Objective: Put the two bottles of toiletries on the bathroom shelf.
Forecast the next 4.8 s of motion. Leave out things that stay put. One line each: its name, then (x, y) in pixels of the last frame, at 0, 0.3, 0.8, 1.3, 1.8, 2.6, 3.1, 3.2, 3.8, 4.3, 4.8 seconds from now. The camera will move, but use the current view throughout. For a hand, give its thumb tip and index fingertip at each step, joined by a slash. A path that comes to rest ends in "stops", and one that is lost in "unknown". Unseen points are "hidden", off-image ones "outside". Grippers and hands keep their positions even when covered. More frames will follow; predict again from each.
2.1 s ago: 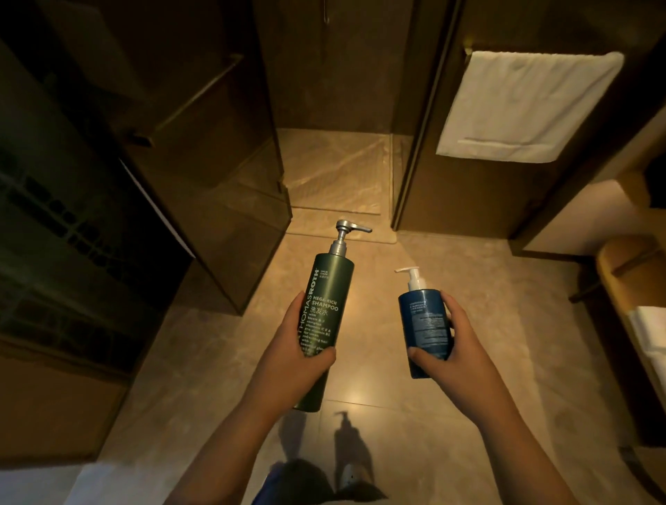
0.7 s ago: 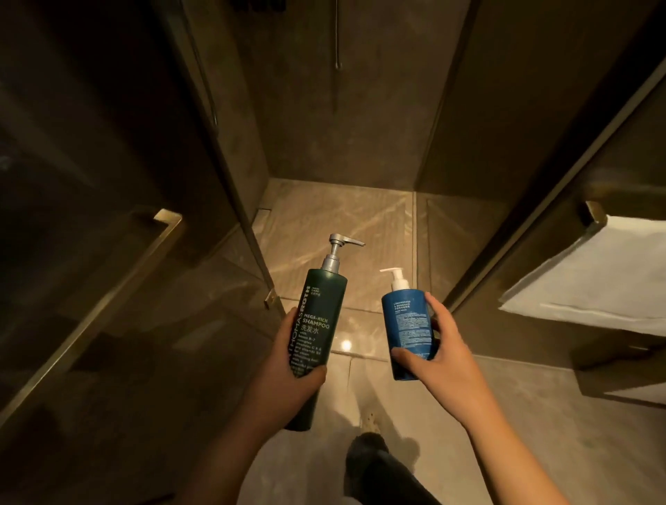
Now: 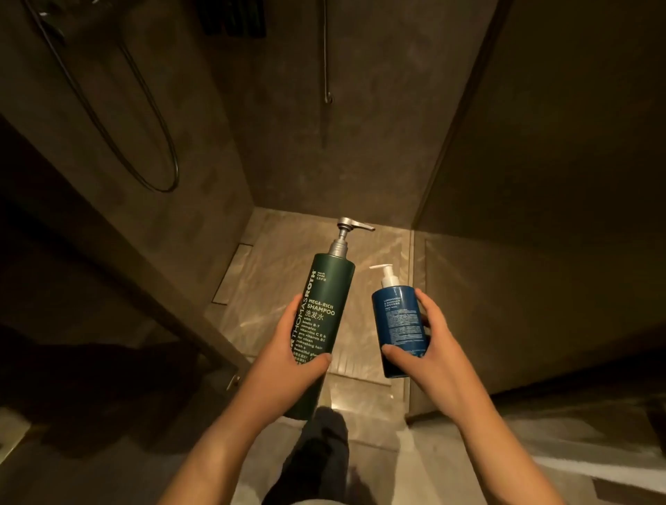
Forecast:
green shampoo pump bottle: (321, 320) (300, 193) (277, 124) (269, 51) (192, 21) outside outside outside outside outside outside
blue bottle with white pump: (399, 326) (362, 212) (331, 122) (306, 52) (224, 21) outside outside outside outside outside outside
left hand: (330, 354)/(302, 288) (314, 229)/(288, 181) (291, 156)/(261, 120) (286, 78)/(245, 55) (217, 49)/(159, 19) outside outside outside outside outside outside
right hand: (383, 349)/(412, 287) (351, 230)/(374, 181) (324, 141)/(345, 102) (304, 68)/(308, 33) (229, 41)/outside outside outside outside outside outside outside

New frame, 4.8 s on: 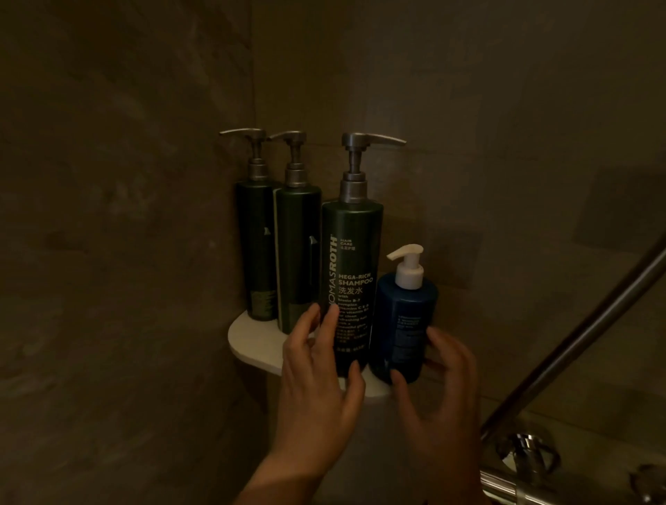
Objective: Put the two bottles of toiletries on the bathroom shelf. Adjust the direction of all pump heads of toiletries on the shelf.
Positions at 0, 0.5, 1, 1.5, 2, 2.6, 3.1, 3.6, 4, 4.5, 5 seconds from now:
green shampoo pump bottle: (350, 274) (346, 263) (345, 257) (345, 263) stops
blue bottle with white pump: (403, 322) (395, 309) (388, 303) stops
green body cleanser pump bottle: (258, 239) (258, 239) (258, 239) (258, 239) (258, 239) (271, 241) (257, 244) (253, 265) (259, 265) (264, 263) (268, 263)
left hand: (360, 365)/(332, 299) (352, 346)/(330, 283) (350, 330)/(328, 269) (327, 318)/(300, 269) (280, 293)/(240, 247) (278, 281)/(235, 242) (272, 287)/(220, 246) (269, 309)/(207, 265) (249, 294)/(233, 256) (267, 301)/(230, 271) (252, 304)/(225, 261)
right hand: (391, 372)/(431, 325) (394, 353)/(418, 312) (381, 347)/(406, 313) (382, 310)/(398, 275) (287, 169)/(282, 130) (247, 131)/(242, 131) (233, 130)/(214, 125) (241, 140)/(211, 131) (242, 141)/(205, 124) (246, 144)/(214, 120) (245, 141)/(215, 122)

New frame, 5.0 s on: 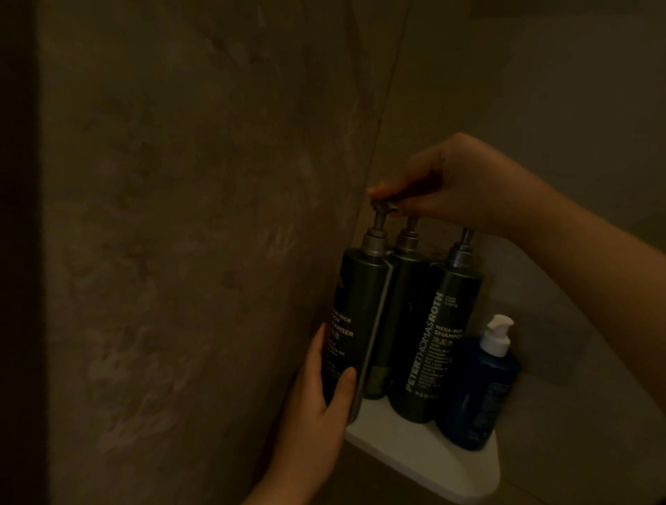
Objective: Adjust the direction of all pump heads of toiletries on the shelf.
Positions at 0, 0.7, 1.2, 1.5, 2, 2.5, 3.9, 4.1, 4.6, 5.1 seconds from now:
green body cleanser pump bottle: (358, 321) (358, 327) (359, 330) (359, 330) (358, 328) (347, 325) (346, 304) (347, 302) (353, 297) (347, 300)
left hand: (356, 366)/(328, 314) (375, 388)/(339, 338) (377, 388)/(326, 328) (369, 391)/(328, 335) (370, 390)/(334, 341) (365, 397)/(323, 335) (371, 391)/(326, 333) (371, 384)/(330, 326) (376, 372)/(339, 320) (376, 389)/(343, 329)
right hand: (388, 210)/(367, 190) (390, 215)/(368, 193) (387, 214)/(365, 192) (386, 213)/(368, 194) (390, 213)/(367, 190) (381, 208)/(359, 189) (383, 186)/(359, 189) (384, 187)/(360, 189) (381, 190)/(369, 193) (418, 199)/(396, 202)

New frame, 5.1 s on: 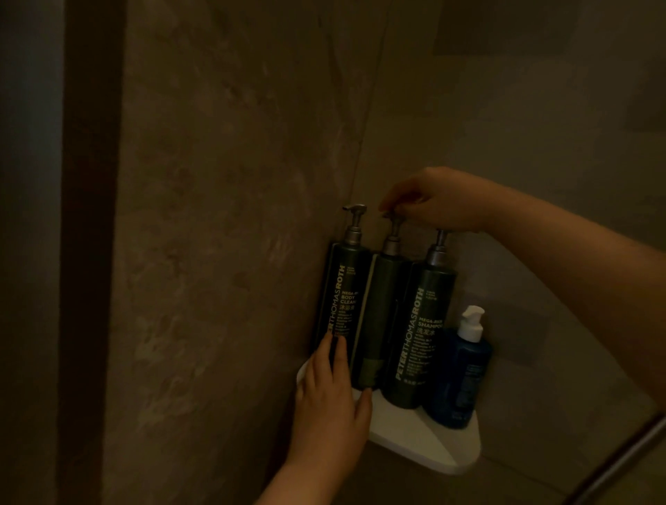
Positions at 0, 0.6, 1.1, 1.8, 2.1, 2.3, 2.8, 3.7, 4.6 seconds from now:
green conditioner pump bottle: (379, 312) (380, 321) (376, 331) (368, 325) (367, 327) (367, 328) (368, 328) (371, 333) (372, 332)
left hand: (369, 379)/(336, 326) (375, 381)/(351, 328) (376, 372)/(348, 320) (394, 380)/(347, 331) (372, 371)/(347, 325) (378, 375)/(351, 327) (372, 374)/(348, 330) (384, 377)/(342, 334) (369, 395)/(352, 335)
right hand: (397, 208)/(378, 211) (409, 218)/(387, 217) (403, 223)/(382, 221) (397, 223)/(374, 209) (397, 224)/(373, 206) (398, 224)/(374, 207) (397, 225)/(372, 208) (398, 227)/(377, 207) (410, 215)/(382, 199)

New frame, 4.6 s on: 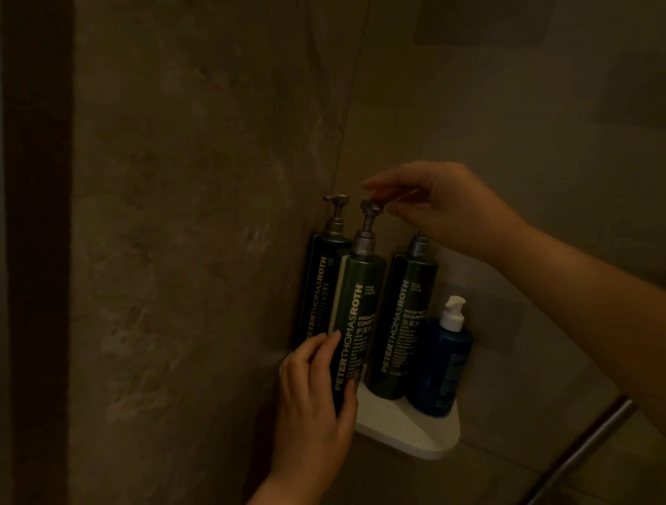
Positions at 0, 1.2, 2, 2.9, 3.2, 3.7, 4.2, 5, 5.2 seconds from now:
green shampoo pump bottle: (403, 320) (403, 320) (403, 320) (403, 320) (403, 320) (391, 324) stops
green conditioner pump bottle: (352, 322) (364, 305) (365, 302) stops
left hand: (351, 385)/(333, 326) (360, 368)/(353, 311) (360, 354)/(355, 303) (391, 371)/(384, 328) (394, 373)/(381, 326) (407, 385)/(367, 318) (401, 389)/(363, 323) stops
right hand: (391, 204)/(363, 189) (402, 198)/(375, 203) (405, 201)/(379, 201) (433, 216)/(414, 207) (426, 218)/(411, 208) (413, 216)/(396, 209) (420, 209)/(400, 205) (428, 213)/(402, 206) (431, 215)/(402, 205)

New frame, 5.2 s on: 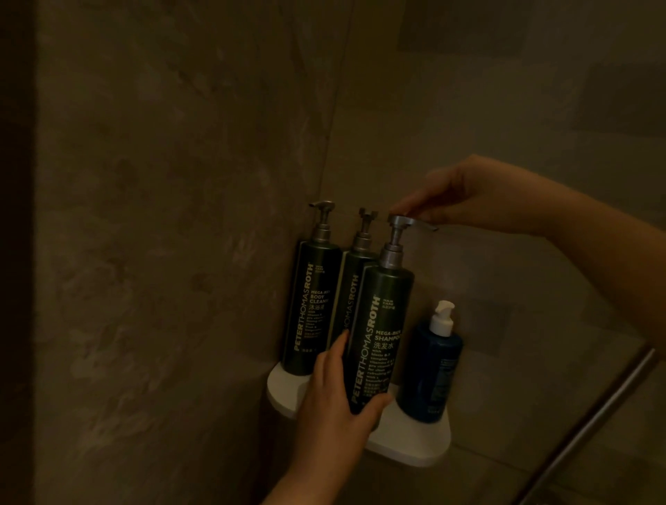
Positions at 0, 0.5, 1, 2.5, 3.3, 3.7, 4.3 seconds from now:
green shampoo pump bottle: (377, 333) (378, 333) (378, 333) (394, 333) (395, 321) stops
left hand: (396, 395)/(353, 334) (394, 394)/(351, 335) (394, 393)/(349, 331) (389, 407)/(373, 347) (388, 383)/(377, 326) (385, 382)/(373, 326) (409, 399)/(400, 347)
right hand: (419, 221)/(390, 212) (409, 224)/(384, 213) (401, 224)/(382, 211) (420, 228)/(404, 213) (418, 225)/(413, 217) (423, 230)/(411, 200) (448, 315)/(433, 308)

